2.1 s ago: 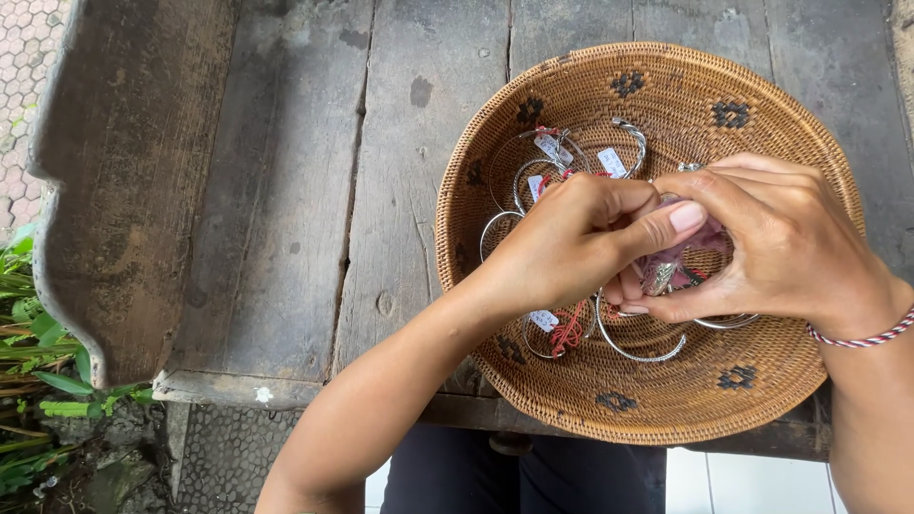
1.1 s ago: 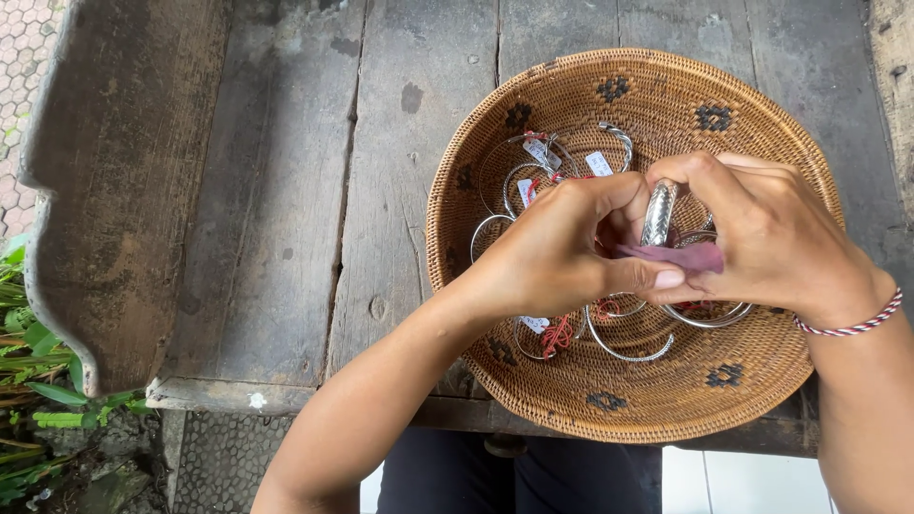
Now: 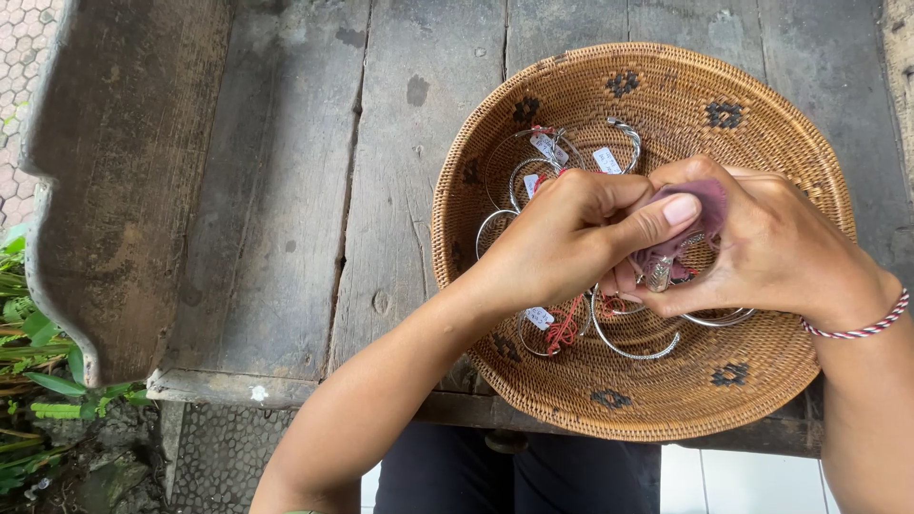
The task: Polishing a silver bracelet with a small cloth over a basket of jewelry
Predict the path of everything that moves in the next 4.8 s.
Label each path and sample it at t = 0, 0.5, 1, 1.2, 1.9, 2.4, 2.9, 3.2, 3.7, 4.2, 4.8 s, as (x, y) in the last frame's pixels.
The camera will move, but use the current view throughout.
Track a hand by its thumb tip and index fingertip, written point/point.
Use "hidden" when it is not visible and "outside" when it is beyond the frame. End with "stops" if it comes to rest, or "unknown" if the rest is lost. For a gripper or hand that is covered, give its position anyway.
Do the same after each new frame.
small purple polishing cloth: (688, 217) (701, 240) (691, 257) (702, 231) (705, 270) (697, 228) (686, 271) (689, 217) (686, 217) (718, 232) (705, 274)
wide patterned silver cuff bracelet: (661, 250) (673, 216) (667, 215) (670, 209) (685, 220) (673, 205) (677, 221) (658, 243) (682, 222) (706, 202) (703, 213)
left hand: (689, 213)/(649, 263) (704, 260)/(634, 255) (671, 277)/(638, 242) (698, 241)/(624, 245) (695, 301)/(644, 254) (692, 243)/(632, 264) (666, 288)/(655, 261) (696, 231)/(631, 270) (699, 247)/(670, 262) (708, 259)/(654, 253) (716, 309)/(653, 263)
right hand: (633, 291)/(655, 185) (652, 295)/(659, 183) (657, 286)/(659, 167) (641, 301)/(637, 164) (661, 290)/(657, 182) (651, 289)/(666, 182) (653, 280)/(673, 186) (640, 306)/(670, 194) (643, 291)/(663, 174) (680, 286)/(689, 183) (668, 280)/(692, 183)

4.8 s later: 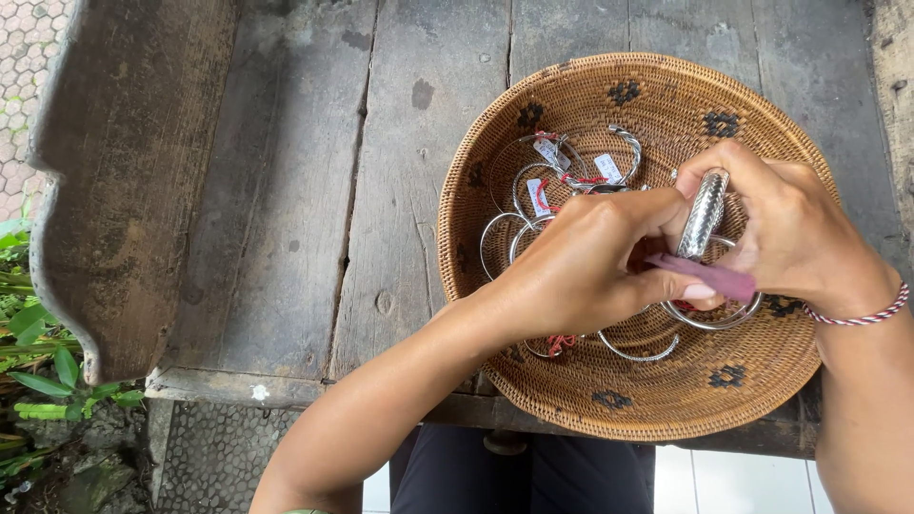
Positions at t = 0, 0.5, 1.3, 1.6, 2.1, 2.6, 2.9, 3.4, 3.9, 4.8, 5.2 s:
small purple polishing cloth: (706, 276) (724, 224) (693, 227) (684, 232) (684, 262) (679, 208) (673, 211) (693, 220) (686, 224) (683, 221) (697, 217)
wide patterned silver cuff bracelet: (701, 218) (695, 213) (652, 274) (643, 276) (673, 225) (630, 254) (683, 202) hidden hidden (705, 214) (738, 202)
left hand: (716, 310)/(655, 265) (713, 246)/(666, 275) (694, 228)/(625, 273) (693, 241)/(643, 264) (684, 279)/(627, 257) (677, 199)/(635, 251) (668, 212)/(651, 231) (689, 222)/(653, 246) (685, 222)/(645, 243) (692, 217)/(645, 236) (688, 217)/(679, 234)
right hand: (666, 283)/(691, 189) (668, 297)/(680, 189) (639, 301)/(662, 214) (640, 300)/(662, 211) (658, 285)/(675, 199) (663, 298)/(667, 179) (713, 189)/(683, 193) (730, 208)/(712, 231) (747, 200)/(720, 225) (745, 209)/(708, 220) (799, 177)/(758, 200)

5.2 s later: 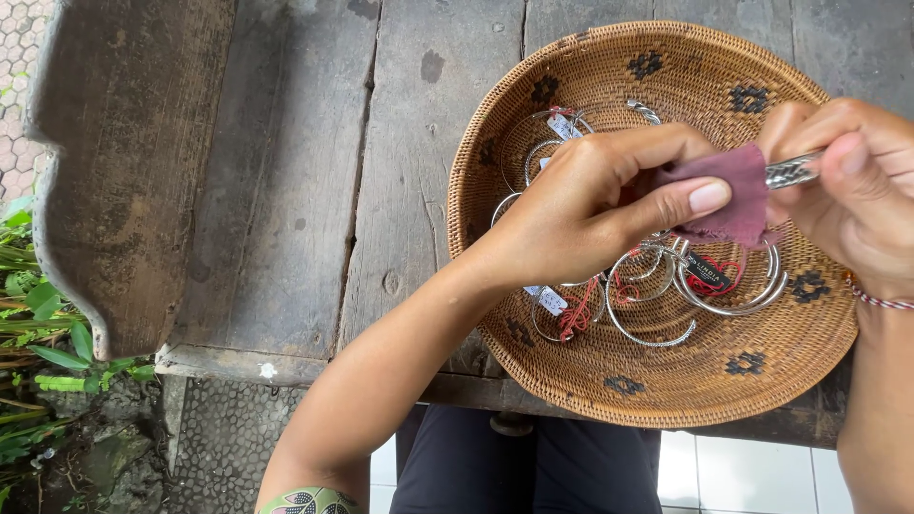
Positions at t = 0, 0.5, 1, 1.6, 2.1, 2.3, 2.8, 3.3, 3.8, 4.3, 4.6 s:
small purple polishing cloth: (725, 194) (709, 186) (710, 210) (674, 152) (648, 164) (639, 156) (690, 186) (699, 188) (720, 186) (725, 186) (690, 119)
wide patterned silver cuff bracelet: (783, 173) hidden hidden (712, 164) stops
smooth double-band silver bangle: (730, 266) (730, 266) (730, 266) (730, 266) (730, 266) (730, 266) (778, 208) (747, 168) (706, 208) (724, 176) (704, 163)
left hand: (717, 193)/(704, 212) (713, 166)/(670, 205) (721, 207)/(663, 217) (657, 145)/(648, 151) (671, 146)/(657, 153) (665, 145)/(656, 148) (680, 175)/(713, 145) (695, 202)/(683, 171) (721, 204)/(699, 190) (721, 202)/(692, 189) (681, 133)/(651, 131)
right hand: (836, 152)/(787, 178) (749, 174)/(733, 184) (754, 181)/(755, 207) (719, 129)/(729, 145) (699, 215)/(741, 186) (720, 244)/(716, 204) (766, 185)/(758, 160) (722, 163)/(726, 135) (715, 165)/(717, 165) (768, 167)/(731, 151) (731, 163)/(733, 178)

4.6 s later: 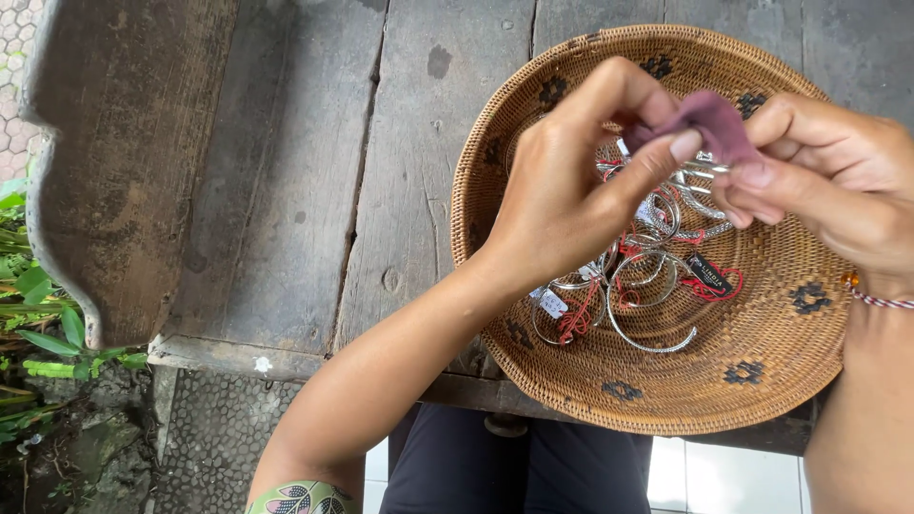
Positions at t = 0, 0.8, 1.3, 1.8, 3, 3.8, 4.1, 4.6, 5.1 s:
small purple polishing cloth: (703, 126) (729, 146) (704, 146) (638, 107) (707, 217) (731, 244) (738, 252) (724, 229) (709, 239)
smooth double-band silver bangle: (718, 171) (750, 162) (745, 160) (719, 165) (764, 192) (784, 166) (777, 182) (771, 165) (746, 204)
left hand: (694, 139)/(662, 136) (730, 192)/(711, 152) (688, 173)/(704, 161) (648, 147)/(629, 146) (735, 254)/(717, 241) (746, 255)/(732, 260) (745, 246)/(741, 257) (731, 220)/(738, 228) (733, 236)/(704, 249)
right hand: (739, 171)/(740, 187) (752, 141)/(761, 172) (735, 156)/(751, 183) (722, 152)/(736, 179) (756, 125)/(817, 200) (902, 49)/(749, 130) (825, 95)/(837, 182) (855, 80)/(746, 158) (721, 167)/(729, 223)

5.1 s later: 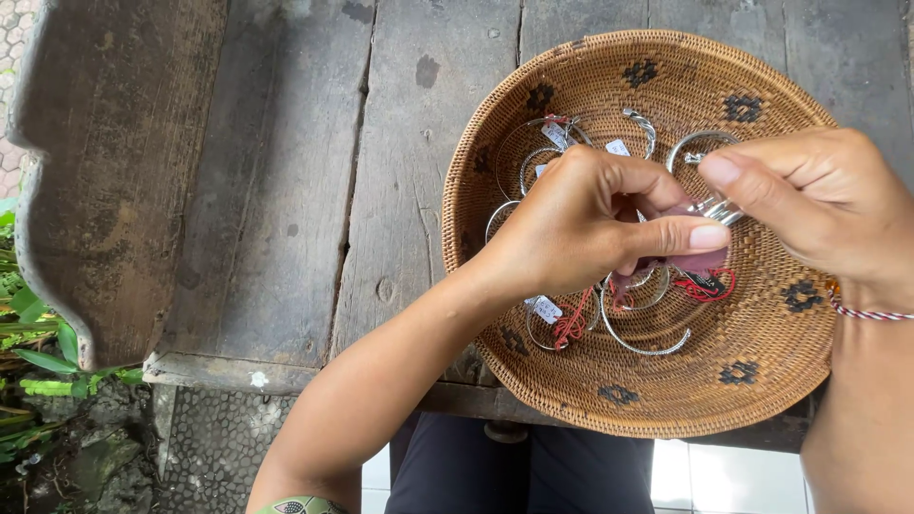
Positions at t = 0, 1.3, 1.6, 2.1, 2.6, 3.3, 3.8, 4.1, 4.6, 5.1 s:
small purple polishing cloth: (695, 243) (719, 254) (706, 251) (709, 239) (686, 237) (671, 223) (676, 217) (680, 215) (658, 224) (695, 217)
smooth double-band silver bangle: (731, 206) (770, 201) (763, 198) (753, 193) hidden hidden (758, 183) (741, 186) (746, 186) (752, 185)
left hand: (719, 240)/(691, 252) (737, 266)/(733, 262) (730, 250)/(713, 253) (729, 245)/(720, 254) (707, 233)/(693, 258) (698, 219)/(676, 241) (699, 234)/(684, 243) (699, 232)/(683, 246) (695, 249)/(678, 248) (706, 249)/(699, 263)
right hand: (707, 168)/(718, 223) (809, 96)/(826, 183) (688, 188)/(698, 229) (801, 104)/(790, 189) (715, 167)/(725, 223) (699, 172)/(723, 221) (767, 203)/(795, 193) (739, 220)/(765, 206) (671, 194)/(730, 224) (764, 190)/(804, 186)

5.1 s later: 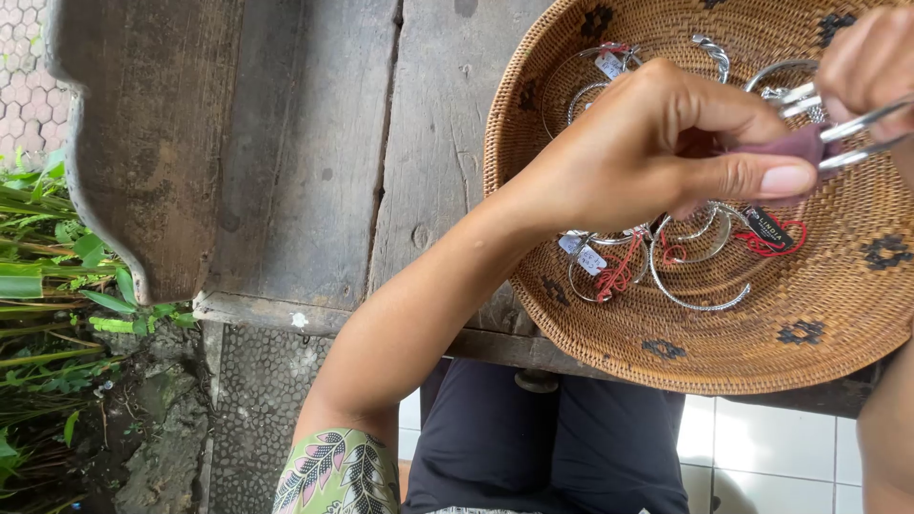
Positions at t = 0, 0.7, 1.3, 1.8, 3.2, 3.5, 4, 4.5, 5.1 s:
small purple polishing cloth: (788, 151) (808, 184) (821, 165) (780, 160) (801, 146) (807, 116) (786, 134) (780, 113) (764, 116)
smooth double-band silver bangle: (843, 126) (855, 150) (877, 135) hidden (841, 126) (839, 80) (824, 79) (803, 65) (800, 71)
left hand: (801, 188)/(783, 207) (809, 213)/(817, 222) (812, 200)/(828, 188) (807, 181)/(738, 205) (810, 186)/(803, 187) (812, 153)/(796, 160) (780, 152)/(801, 128) (802, 146)/(794, 128) (785, 145)/(767, 138)
right hand: (859, 131)/(908, 127) (867, 107)/(911, 139) outside (805, 108)/(828, 172) outside/(849, 103) outside/(874, 16) outside/(855, 59) (836, 60)/(808, 80) (827, 64)/(837, 55)

